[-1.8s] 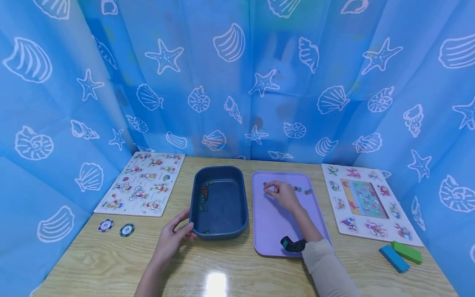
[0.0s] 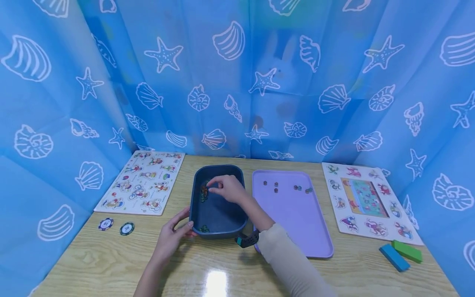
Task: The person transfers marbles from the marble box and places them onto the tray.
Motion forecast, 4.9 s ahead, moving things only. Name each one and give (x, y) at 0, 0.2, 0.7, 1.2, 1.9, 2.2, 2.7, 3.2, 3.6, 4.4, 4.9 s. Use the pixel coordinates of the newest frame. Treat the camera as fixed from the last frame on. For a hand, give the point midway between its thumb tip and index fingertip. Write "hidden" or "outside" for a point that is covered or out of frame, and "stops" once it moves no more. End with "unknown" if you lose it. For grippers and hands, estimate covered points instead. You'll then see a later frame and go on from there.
greenish glass marble: hidden hidden hidden (205, 198) (219, 183) (249, 182) (266, 189) (268, 194) (279, 193) (303, 190) (303, 190)
right hand: (213, 186) (210, 189) (209, 192) (210, 196) (224, 182) (252, 181) (269, 187) (271, 191) (262, 183) (209, 200) (210, 196)

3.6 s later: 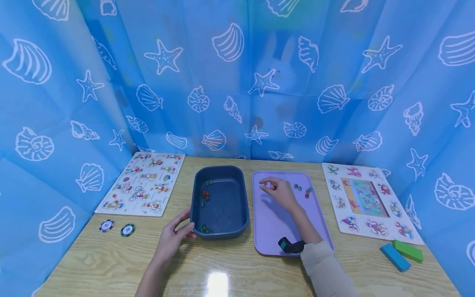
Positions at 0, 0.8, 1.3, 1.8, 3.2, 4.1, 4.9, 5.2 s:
greenish glass marble: (280, 193) (305, 191) stops
dark glass marble: hidden hidden hidden (209, 197) (267, 191) hidden (300, 191) (300, 191)
right hand: (262, 183) (209, 201) (210, 197) (213, 197) (269, 190) (245, 180) (211, 185) (211, 189)

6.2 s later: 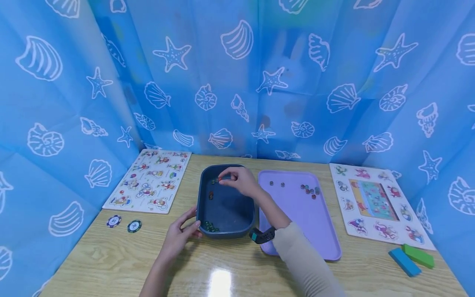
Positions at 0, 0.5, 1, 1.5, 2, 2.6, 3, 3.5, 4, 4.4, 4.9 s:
red glass marble: (219, 180) (266, 184) (274, 194) (274, 196) (286, 191) (304, 184) stops
brownish glass marble: (212, 195) (212, 195) (212, 195) (212, 195) (212, 195) (212, 195) (212, 195) (209, 197) (211, 191) (239, 179) (270, 192)
right hand: (224, 179) (268, 182) (276, 193) (277, 194) (258, 180) (218, 187) (215, 194) (214, 197) (215, 189) (243, 179) (272, 189)

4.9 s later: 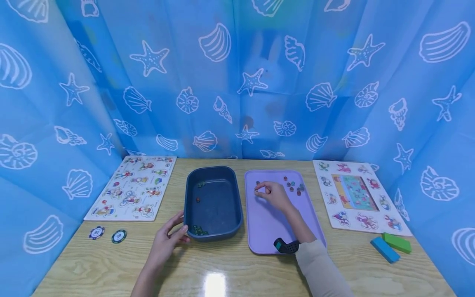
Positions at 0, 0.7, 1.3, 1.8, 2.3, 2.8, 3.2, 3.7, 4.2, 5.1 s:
red glass marble: (198, 200) (198, 200) (198, 200) (198, 200) (198, 200) (198, 200) (201, 199) (213, 181) (262, 182) (273, 194)
right hand: (258, 189) (261, 190) (252, 191) (221, 182) (205, 186) (202, 196) (204, 197) (217, 179) (264, 182) (273, 192)

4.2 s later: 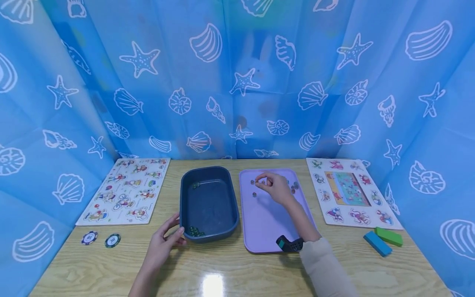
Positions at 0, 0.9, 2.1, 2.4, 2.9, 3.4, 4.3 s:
red glass marble: (256, 181) (267, 193) (287, 194) stops
green glass marble: (197, 185) (197, 185) (197, 185) (197, 185) (197, 185) (197, 186) (242, 180)
right hand: (258, 181) (267, 190) (204, 179) (202, 180) (202, 182) (202, 185) (246, 180)

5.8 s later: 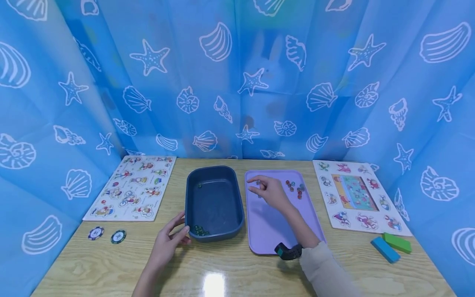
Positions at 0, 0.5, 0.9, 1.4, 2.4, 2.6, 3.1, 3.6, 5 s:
green glass marble: (279, 200) (288, 197) stops
green glass marble: (200, 186) (200, 186) (200, 186) (200, 186) (226, 183) (250, 190) (269, 209) (278, 214) (278, 214)
right hand: (251, 183) (208, 176) (203, 179) (205, 185) (231, 182) (253, 189) (270, 207) (265, 197) (205, 225)

